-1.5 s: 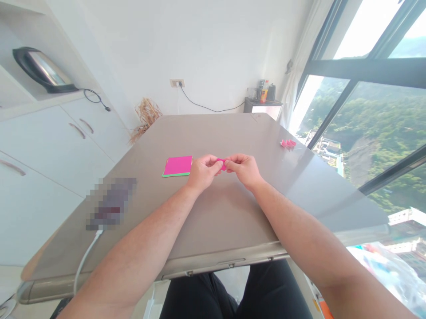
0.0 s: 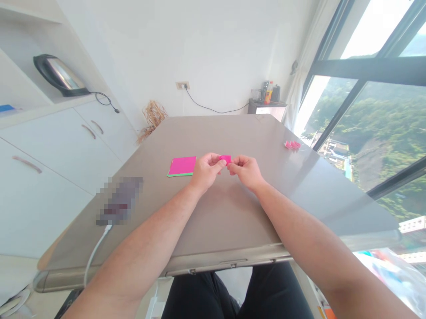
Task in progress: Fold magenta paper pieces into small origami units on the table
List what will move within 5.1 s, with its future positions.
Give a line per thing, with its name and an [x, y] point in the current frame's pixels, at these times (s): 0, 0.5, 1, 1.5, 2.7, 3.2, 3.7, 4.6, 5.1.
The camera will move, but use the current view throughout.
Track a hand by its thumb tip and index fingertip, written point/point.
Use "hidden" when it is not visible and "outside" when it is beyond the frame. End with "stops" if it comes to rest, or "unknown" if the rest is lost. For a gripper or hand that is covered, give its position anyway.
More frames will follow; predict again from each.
right hand: [228, 165]/[232, 168] [229, 165]/[228, 161] [227, 165]/[230, 167] [229, 163]/[230, 164] [227, 164]/[231, 164] [228, 165]/[232, 166] [226, 163]/[229, 160] [226, 163]/[228, 162] [228, 163]/[231, 166]

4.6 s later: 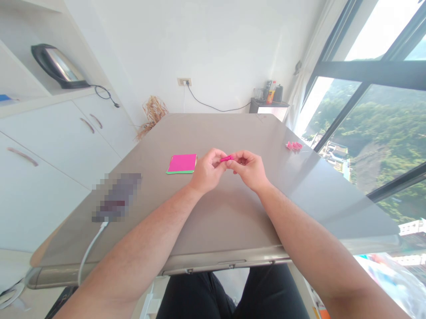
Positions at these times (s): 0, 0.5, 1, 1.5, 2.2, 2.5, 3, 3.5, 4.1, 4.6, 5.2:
left hand: [232, 162]/[226, 160] [234, 163]/[227, 163] [235, 162]/[226, 163] [236, 162]/[227, 164] [228, 159]/[226, 163] [227, 160]/[226, 164] [228, 161]/[226, 164] [228, 160]/[225, 164] [227, 159]/[226, 163] [228, 158]/[227, 162] [234, 168]/[230, 168]

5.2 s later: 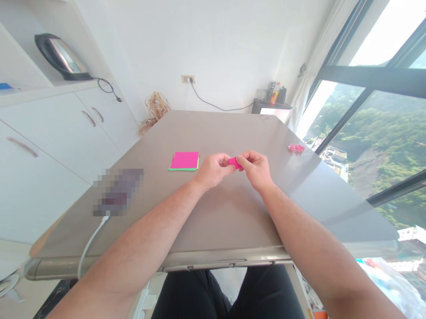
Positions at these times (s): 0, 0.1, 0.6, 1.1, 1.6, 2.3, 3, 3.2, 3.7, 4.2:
left hand: [237, 167]/[233, 167] [235, 169]/[233, 165] [231, 159]/[228, 160] [234, 163]/[231, 158] [232, 159]/[229, 156] [234, 163]/[231, 161] [230, 162]/[231, 159] [228, 161]/[228, 158] [229, 161]/[228, 159] [233, 159]/[228, 154]

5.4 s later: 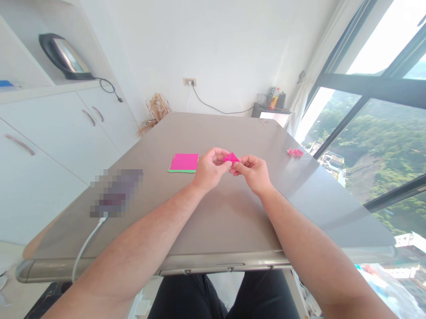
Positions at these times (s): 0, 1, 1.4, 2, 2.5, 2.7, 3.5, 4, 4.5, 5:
folded magenta paper piece: [231, 159] [235, 158] [235, 158] [234, 159] [233, 161] [232, 162] [233, 166] [231, 164] [233, 168] [233, 164]
left hand: [232, 163]/[228, 155] [234, 162]/[231, 165] [233, 161]/[229, 167] [233, 161]/[230, 166] [231, 161]/[228, 167] [231, 161]/[229, 167] [231, 165]/[230, 165] [230, 166]/[228, 162] stops

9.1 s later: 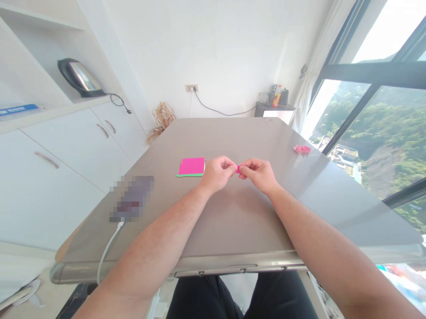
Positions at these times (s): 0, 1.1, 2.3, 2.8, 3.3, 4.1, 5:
left hand: [237, 167]/[235, 170] [237, 169]/[236, 172] [237, 168]/[241, 165] [243, 170]/[241, 163] [242, 169]/[241, 163] [240, 167]/[237, 162] [243, 170]/[239, 155]

